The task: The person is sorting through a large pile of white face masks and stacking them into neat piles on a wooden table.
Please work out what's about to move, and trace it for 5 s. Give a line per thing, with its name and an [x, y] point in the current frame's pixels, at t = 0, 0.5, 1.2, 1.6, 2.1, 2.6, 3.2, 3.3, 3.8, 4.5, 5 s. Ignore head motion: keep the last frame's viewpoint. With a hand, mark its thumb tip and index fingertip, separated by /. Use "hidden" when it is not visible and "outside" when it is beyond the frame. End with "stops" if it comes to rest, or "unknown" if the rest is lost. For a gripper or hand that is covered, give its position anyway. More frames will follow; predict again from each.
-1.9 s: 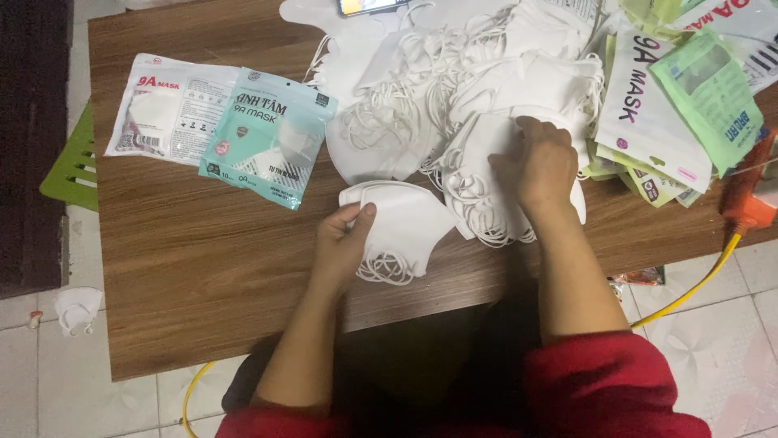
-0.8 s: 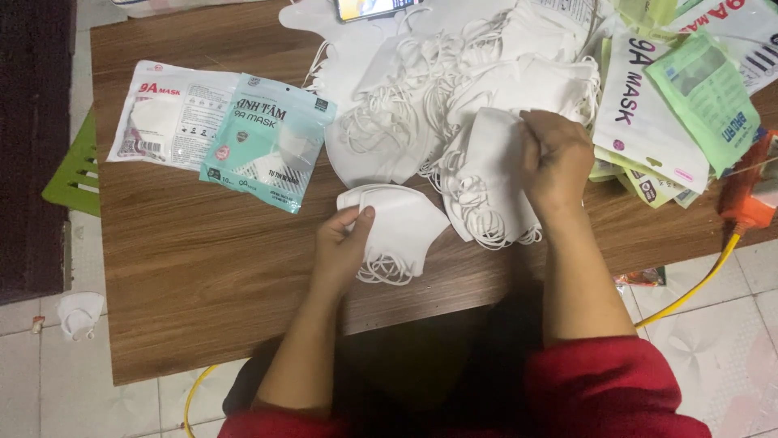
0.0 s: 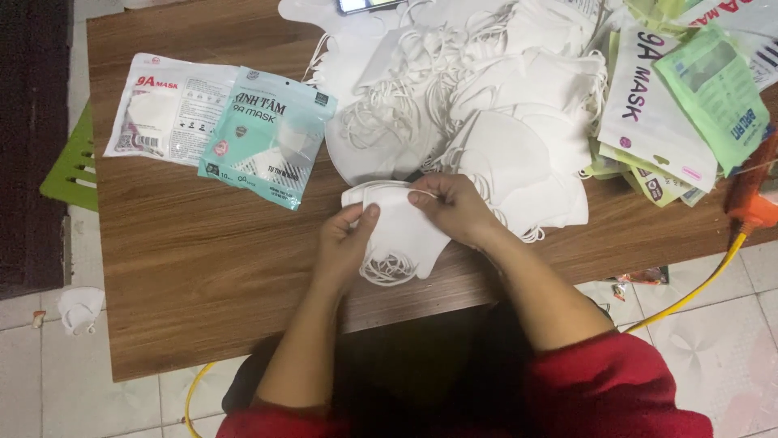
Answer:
white face mask: [504, 158] [504, 158] [493, 155] [418, 225] [408, 237] hidden hidden hidden hidden hidden hidden
white face mask: hidden hidden hidden hidden [499, 159] [499, 159] [498, 161] [498, 160] [498, 161] [460, 198] [386, 218]
left hand: [372, 210]/[376, 209] [371, 212]/[377, 210] [371, 211]/[377, 207] [370, 212]/[378, 211] [377, 216]/[379, 215] [371, 212]/[375, 210] [375, 213]/[379, 210] [375, 215]/[379, 209] [372, 211]/[377, 209] [372, 212]/[375, 210] [351, 205]/[354, 205]
right hand: [411, 197]/[408, 197] [450, 165]/[452, 147] [517, 134]/[521, 125] [424, 195]/[426, 184] [404, 208]/[407, 199] [498, 160]/[517, 120] [509, 161]/[518, 132] [510, 160]/[518, 132] [513, 145]/[517, 133] [473, 166]/[472, 154] [401, 220]/[384, 188]

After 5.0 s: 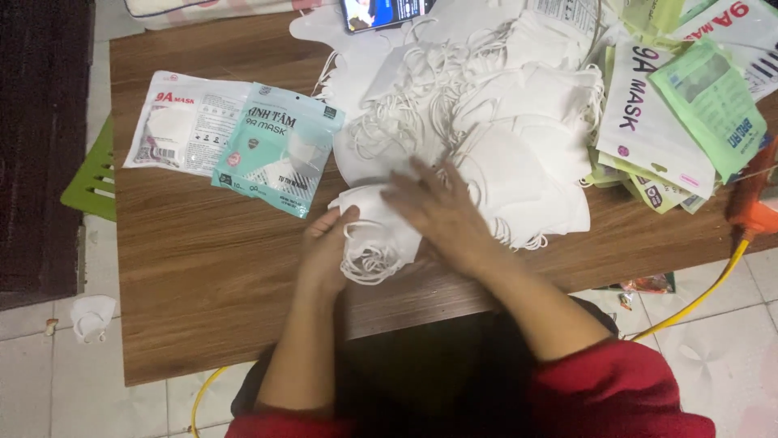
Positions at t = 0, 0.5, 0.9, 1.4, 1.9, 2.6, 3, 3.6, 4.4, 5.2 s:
stack of white face masks: [377, 234] [383, 227] [381, 233] [387, 227] [407, 252] [381, 227] stops
left hand: [351, 213]/[355, 213] [330, 196]/[357, 196] [328, 193]/[345, 196] [344, 197]/[365, 202] [421, 295]/[394, 206] [354, 202]/[369, 205] [349, 201]/[374, 199] stops
right hand: [398, 226]/[380, 194] [395, 243]/[397, 216] [394, 257]/[398, 231] [394, 245]/[399, 230] [409, 275]/[407, 262] [410, 219]/[396, 191] [408, 215]/[409, 165] [401, 230]/[397, 207] [409, 209]/[401, 188] [407, 216]/[398, 188]

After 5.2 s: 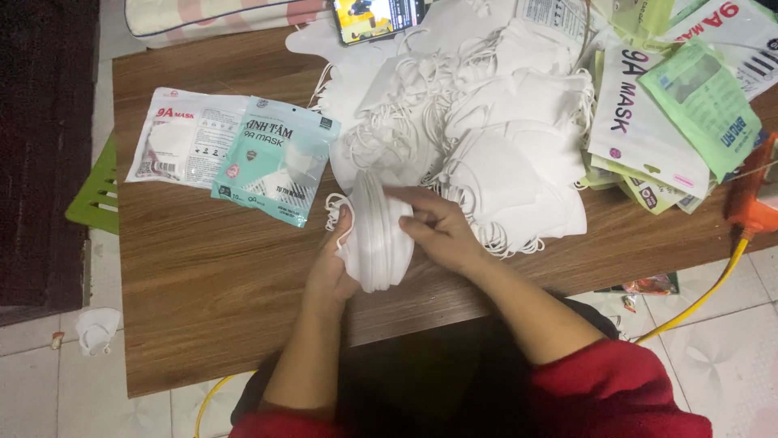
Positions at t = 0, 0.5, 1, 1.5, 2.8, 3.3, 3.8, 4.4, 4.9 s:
right hand: [399, 220]/[390, 193] [394, 222]/[387, 219] [396, 217]/[384, 204] [395, 224]/[385, 195] [398, 218]/[389, 202] [394, 218]/[391, 176] [394, 224]/[389, 194] [395, 223]/[392, 178] [396, 221]/[389, 191]

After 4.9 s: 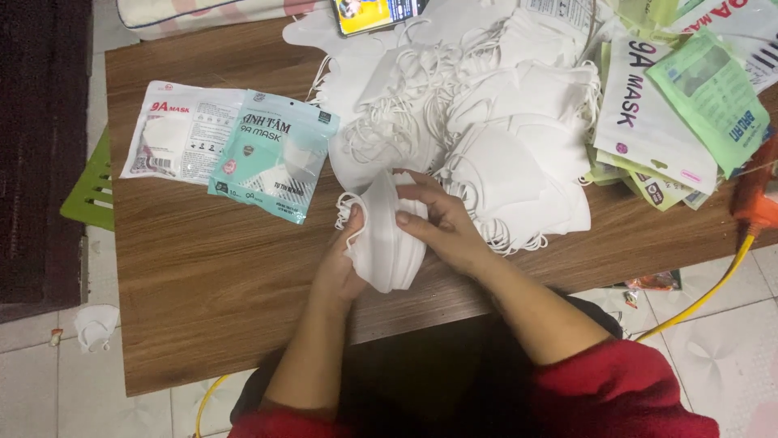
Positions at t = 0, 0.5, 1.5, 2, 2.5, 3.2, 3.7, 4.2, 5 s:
stack of white face masks: [385, 234] [387, 234] [470, 156] [386, 206] [384, 213] [198, 205] [155, 227] [375, 189] [520, 153]
white 9A MASK pouch with purple lettering: [644, 114] [644, 114] [644, 114] [644, 114] [644, 114] [665, 107] [354, 231] [343, 257] [340, 249]
left hand: [357, 206]/[383, 203] [356, 207]/[383, 203] [374, 211]/[358, 201] [383, 235]/[363, 220] [374, 238]/[369, 219] [246, 233]/[220, 201] [221, 244]/[193, 222] [394, 228]/[344, 212] [398, 252]/[390, 241]
right hand: [398, 219]/[391, 187] [405, 212]/[394, 184] [481, 160]/[506, 126] [411, 224]/[420, 174] [410, 217]/[414, 187] [680, 166]/[680, 157] [406, 274]/[391, 264] [414, 227]/[406, 208] [530, 164]/[535, 138]

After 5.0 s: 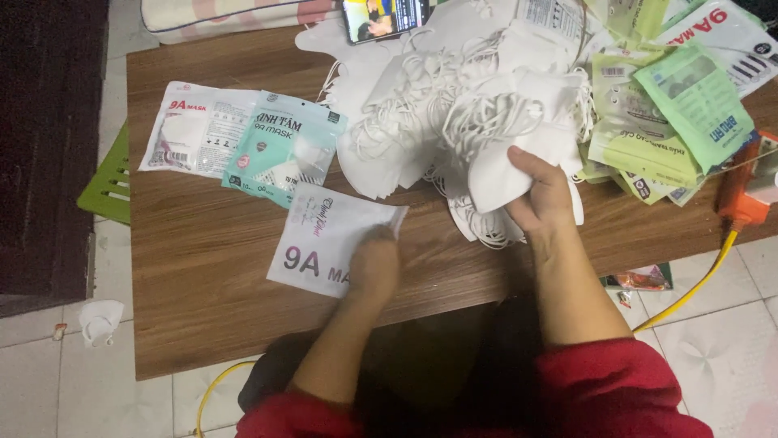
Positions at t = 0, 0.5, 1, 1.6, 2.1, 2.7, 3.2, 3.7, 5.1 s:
stack of white face masks: [504, 148] [392, 244] [401, 245] [402, 246] [397, 242] hidden hidden hidden [224, 128]
white 9A MASK pouch with purple lettering: [334, 241] [343, 260] [338, 268] [332, 265] [326, 263] [343, 221] [416, 253] [365, 263] [225, 123]
left hand: [390, 244]/[383, 235] [392, 241]/[376, 225] [375, 236]/[373, 225] [383, 240]/[375, 207] [383, 246]/[377, 207] [407, 258]/[410, 213] [400, 227]/[365, 218] [330, 271]/[311, 251] [377, 219]/[380, 206]
right hand: [514, 158]/[519, 136] [407, 234]/[393, 227] [393, 239]/[399, 228] [390, 250]/[397, 234] [398, 259]/[404, 237] [434, 271]/[435, 254] [417, 255]/[413, 241] [417, 242]/[409, 231] [496, 151]/[501, 140]

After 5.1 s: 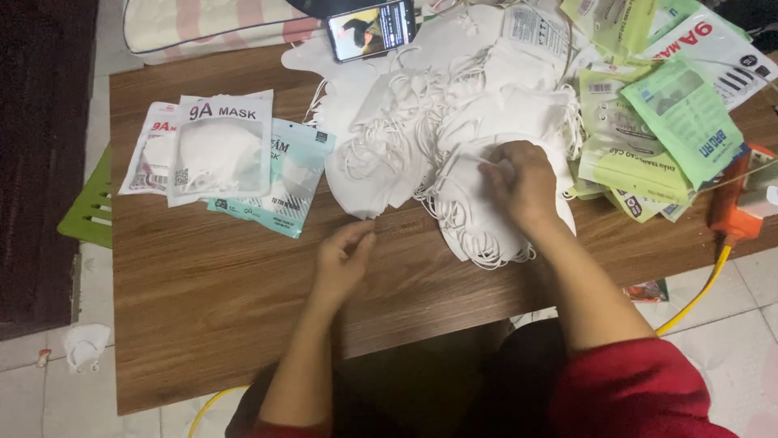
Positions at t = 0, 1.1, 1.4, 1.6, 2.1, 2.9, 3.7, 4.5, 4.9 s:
white face mask: [484, 185] [414, 255] [385, 240] [389, 243] [375, 231] hidden hidden hidden hidden
white face mask: hidden [477, 185] [477, 185] [471, 187] [439, 225] [402, 251] [393, 239] hidden hidden
white face mask: hidden hidden hidden hidden hidden [468, 173] [462, 183] [403, 255] [402, 253]
left hand: [371, 238]/[374, 225] [390, 243]/[395, 235] [368, 230]/[374, 225] [366, 224]/[371, 217] [359, 222]/[364, 217] [372, 228]/[379, 221] [366, 225]/[369, 219] [370, 230]/[376, 222] [380, 235]/[382, 224]
right hand: [489, 168]/[494, 157] [416, 237]/[418, 228] [487, 174]/[496, 146] [486, 182]/[502, 152] [461, 200]/[462, 186] [414, 227]/[414, 220] [483, 165]/[485, 149] [408, 229]/[408, 222] [408, 233]/[409, 224]

